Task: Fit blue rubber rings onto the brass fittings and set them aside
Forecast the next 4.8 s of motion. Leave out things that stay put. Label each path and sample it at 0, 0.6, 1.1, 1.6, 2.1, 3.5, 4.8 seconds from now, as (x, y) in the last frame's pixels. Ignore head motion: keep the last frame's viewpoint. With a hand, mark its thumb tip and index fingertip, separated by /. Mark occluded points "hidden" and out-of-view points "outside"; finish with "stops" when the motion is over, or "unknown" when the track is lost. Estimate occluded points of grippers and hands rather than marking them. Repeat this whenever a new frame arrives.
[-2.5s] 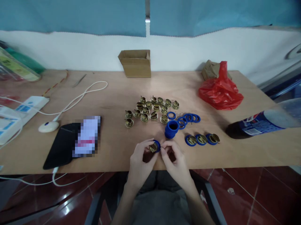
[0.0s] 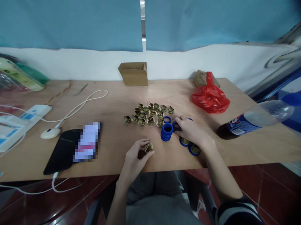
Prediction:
brass fitting: (148, 148) (155, 150) (156, 148) (155, 148) (156, 150) (156, 155) (155, 151)
blue rubber ring: (176, 126) (166, 136) (156, 146) (155, 146) (156, 148) (156, 151) (155, 148)
left hand: (152, 151)/(148, 144) (161, 155)/(158, 146) (156, 153)/(157, 143) (151, 148)/(154, 141) (152, 149)/(155, 142) (153, 152)/(157, 148) (154, 153)/(155, 143)
right hand: (175, 128)/(175, 124) (170, 159)/(163, 146) (162, 159)/(149, 150) (162, 158)/(154, 147) (163, 149)/(157, 146) (162, 151)/(158, 152) (161, 152)/(158, 148)

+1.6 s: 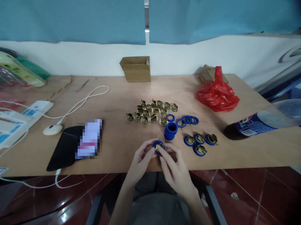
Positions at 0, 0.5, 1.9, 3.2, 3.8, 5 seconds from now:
brass fitting: (159, 148) (159, 150) (160, 155) (159, 151) (158, 152) (153, 149)
left hand: (154, 148)/(157, 140) (155, 148)/(158, 141) (156, 151)/(161, 147) (157, 152)/(159, 142) (155, 149)/(160, 141) (159, 154)/(155, 143)
right hand: (166, 158)/(158, 147) (167, 149)/(161, 145) (166, 151)/(161, 151) (165, 151)/(161, 147) (165, 155)/(159, 151) (191, 121)/(189, 120)

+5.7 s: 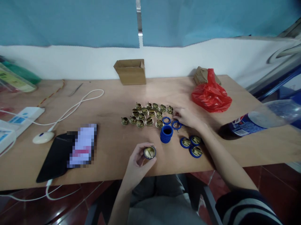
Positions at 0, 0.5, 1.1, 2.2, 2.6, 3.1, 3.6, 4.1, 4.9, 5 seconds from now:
brass fitting: (150, 153) (149, 153) (144, 164) (143, 163) (142, 163) (148, 154) (154, 156) (154, 159) (153, 162) (153, 162)
blue rubber ring: (150, 152) (149, 152) (144, 163) (143, 161) (142, 162) (146, 154) (152, 156) (152, 159) (155, 161) (155, 161)
thin metal wire ring: hidden (179, 110) (161, 153) (157, 158) (156, 157) (162, 151) (159, 155) hidden hidden hidden
left hand: (154, 157)/(151, 147) (155, 157)/(151, 147) (154, 160)/(157, 161) (152, 156)/(154, 161) (154, 157)/(154, 160) (146, 156)/(150, 143) (159, 164)/(149, 146) (160, 166)/(153, 151) (161, 169)/(154, 153) (160, 169)/(155, 154)
right hand: (175, 117)/(175, 118) (179, 110)/(179, 111) (168, 147)/(164, 151) (164, 155)/(161, 159) (160, 159)/(156, 163) (162, 155)/(163, 164) (161, 153)/(162, 159) (157, 156)/(163, 164) stops

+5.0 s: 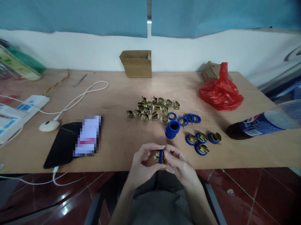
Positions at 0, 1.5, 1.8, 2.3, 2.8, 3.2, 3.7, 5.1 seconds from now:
brass fitting: (159, 156) (159, 158) (158, 152) (157, 154) (157, 149) (157, 151) (163, 152) hidden
blue rubber ring: (161, 156) (158, 157) (156, 151) (157, 153) (156, 148) (160, 149) (162, 150) hidden
left hand: (165, 164)/(161, 149) (165, 168)/(158, 151) (160, 157)/(157, 148) (160, 157)/(159, 149) (160, 156)/(157, 145) (164, 158)/(160, 147) (165, 157)/(162, 147) (144, 124)/(148, 117)
right hand: (165, 152)/(169, 159) (163, 152)/(169, 161) (163, 148)/(164, 157) (161, 148)/(165, 158) (163, 150)/(163, 157) (161, 152)/(163, 157) (165, 155)/(170, 158) (194, 119)/(194, 120)

